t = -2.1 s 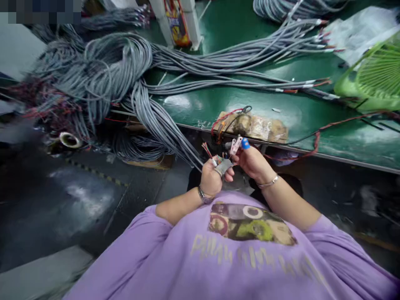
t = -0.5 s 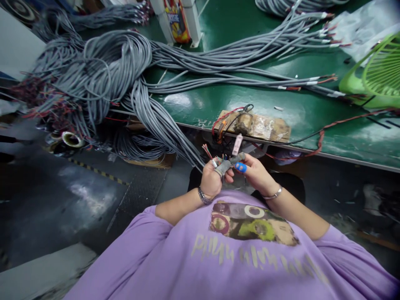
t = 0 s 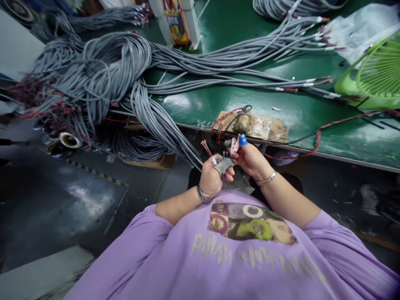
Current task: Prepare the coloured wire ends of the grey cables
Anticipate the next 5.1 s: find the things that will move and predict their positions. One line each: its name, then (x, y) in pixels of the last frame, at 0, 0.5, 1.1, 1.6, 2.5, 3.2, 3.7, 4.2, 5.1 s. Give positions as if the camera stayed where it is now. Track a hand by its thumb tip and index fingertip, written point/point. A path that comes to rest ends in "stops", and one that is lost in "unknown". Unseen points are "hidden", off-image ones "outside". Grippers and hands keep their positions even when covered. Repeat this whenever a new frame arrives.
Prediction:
left hand: (231, 159)/(228, 164) (234, 155)/(229, 161) (234, 167)/(229, 172) (229, 160)/(226, 165) (233, 165)/(231, 170) (235, 160)/(233, 166) (237, 159)/(234, 166) (231, 156)/(230, 162) (233, 158)/(231, 164)
right hand: (245, 133)/(232, 147) (248, 133)/(228, 148) (232, 162)/(233, 163) (232, 163)/(231, 161) (229, 161)/(230, 163) (248, 134)/(234, 147) stops

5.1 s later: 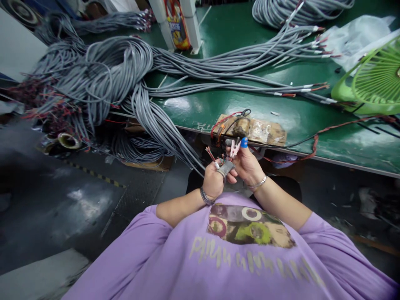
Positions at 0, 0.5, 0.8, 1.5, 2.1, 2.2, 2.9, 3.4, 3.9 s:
grey cables with coloured wire ends: (222, 165) (218, 168) (219, 171) (228, 177) (228, 172) (225, 170) stops
left hand: (232, 161)/(230, 167) (228, 165)/(228, 171) (227, 166)/(233, 169) (241, 182)/(236, 184) (237, 172)/(232, 179) (232, 168)/(230, 177) stops
right hand: (247, 137)/(230, 149) (253, 140)/(238, 150) (249, 145)/(240, 153) (230, 173)/(234, 170) (233, 169)/(236, 168) (234, 168)/(236, 168) (228, 167)/(230, 167) stops

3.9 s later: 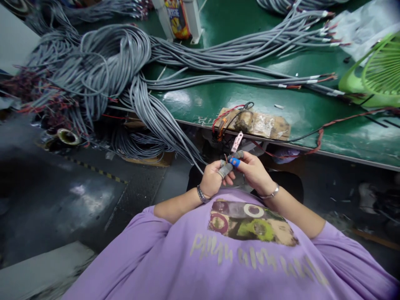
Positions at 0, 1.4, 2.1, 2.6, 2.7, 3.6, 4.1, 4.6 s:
grey cables with coloured wire ends: (226, 165) (229, 176) (229, 171) (230, 162) (230, 162) (231, 167) (231, 163) (232, 162)
left hand: (233, 163)/(230, 172) (239, 177)/(232, 184) (236, 170)/(231, 176) (235, 161)/(233, 168) (235, 162)/(233, 168) (236, 166)/(232, 172) (238, 160)/(233, 167) (238, 160)/(233, 166)
right hand: (230, 161)/(232, 161) (233, 168)/(231, 157) (249, 140)/(242, 150) (247, 131)/(237, 145) (247, 129)/(233, 143) (254, 129)/(231, 146) (247, 131)/(232, 146) (246, 130)/(234, 144)

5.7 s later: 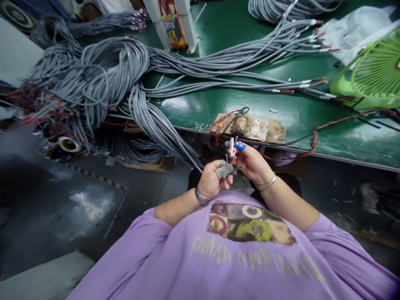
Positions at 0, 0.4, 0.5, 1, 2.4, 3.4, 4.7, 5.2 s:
left hand: (233, 166)/(227, 174) (233, 162)/(229, 170) (233, 163)/(229, 171) (232, 167)/(227, 176) (228, 161)/(226, 168) (228, 166)/(228, 171) (241, 178)/(235, 182) (229, 170)/(228, 175)
right hand: (237, 141)/(233, 149) (240, 132)/(230, 145) (240, 131)/(231, 145) (246, 132)/(230, 147) (240, 137)/(232, 147) (247, 137)/(231, 151) (233, 167)/(235, 169) (229, 166)/(230, 167)

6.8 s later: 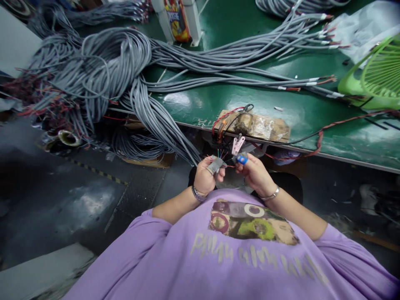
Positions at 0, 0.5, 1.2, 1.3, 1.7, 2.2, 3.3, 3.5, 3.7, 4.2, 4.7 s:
grey cables with coloured wire ends: (218, 162) (225, 161) (226, 165) (226, 167) (226, 163) stops
left hand: (222, 159)/(222, 166) (233, 160)/(232, 167) (233, 164)/(230, 172) (232, 165)/(229, 173) (233, 160)/(231, 168) (234, 160)/(230, 167) (233, 160)/(230, 168) (233, 160)/(230, 169) (234, 161)/(230, 169) (230, 162)/(231, 167) (234, 160)/(232, 167)
right hand: (238, 155)/(240, 161) (245, 134)/(233, 145) (250, 132)/(234, 147) (250, 132)/(234, 147) (247, 134)/(234, 145) (246, 130)/(233, 140) (243, 132)/(234, 144) (243, 131)/(234, 143) (246, 131)/(233, 143) (246, 133)/(235, 144) (247, 132)/(231, 139)

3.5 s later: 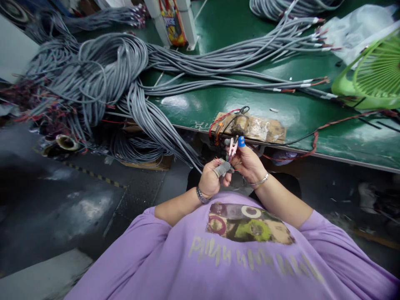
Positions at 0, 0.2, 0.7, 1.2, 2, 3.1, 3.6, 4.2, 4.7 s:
left hand: (230, 163)/(227, 171) (231, 163)/(228, 171) (227, 164)/(228, 169) (231, 162)/(229, 169) (225, 161)/(227, 166) (233, 173)/(228, 178) (232, 168)/(229, 174) (227, 163)/(226, 169) (231, 162)/(227, 168)
right hand: (239, 133)/(231, 145) (242, 133)/(230, 146) (242, 135)/(232, 146) (243, 134)/(228, 142) (240, 136)/(231, 145) (231, 166)/(231, 167) (235, 163)/(235, 165) (242, 135)/(232, 146) (244, 134)/(229, 145)

